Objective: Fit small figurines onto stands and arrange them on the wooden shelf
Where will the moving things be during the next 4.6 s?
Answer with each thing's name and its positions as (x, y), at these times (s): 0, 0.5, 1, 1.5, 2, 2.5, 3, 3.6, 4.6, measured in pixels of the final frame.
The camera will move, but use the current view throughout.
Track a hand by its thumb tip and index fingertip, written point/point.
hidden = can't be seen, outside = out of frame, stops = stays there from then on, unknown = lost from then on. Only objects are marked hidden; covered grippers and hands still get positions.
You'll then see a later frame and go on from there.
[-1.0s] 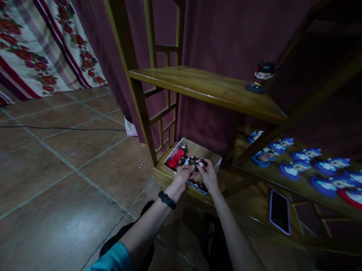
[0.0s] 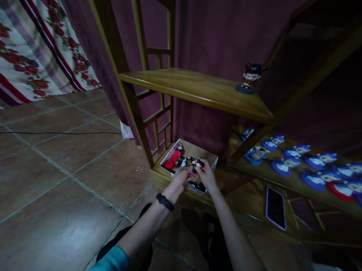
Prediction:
small black-haired figurine: (199, 164) (197, 166) (195, 166) (193, 167) stops
right hand: (197, 168)/(198, 160) (196, 170)/(195, 162) (195, 171)/(193, 162) (192, 170)/(193, 162) (193, 170)/(192, 165) stops

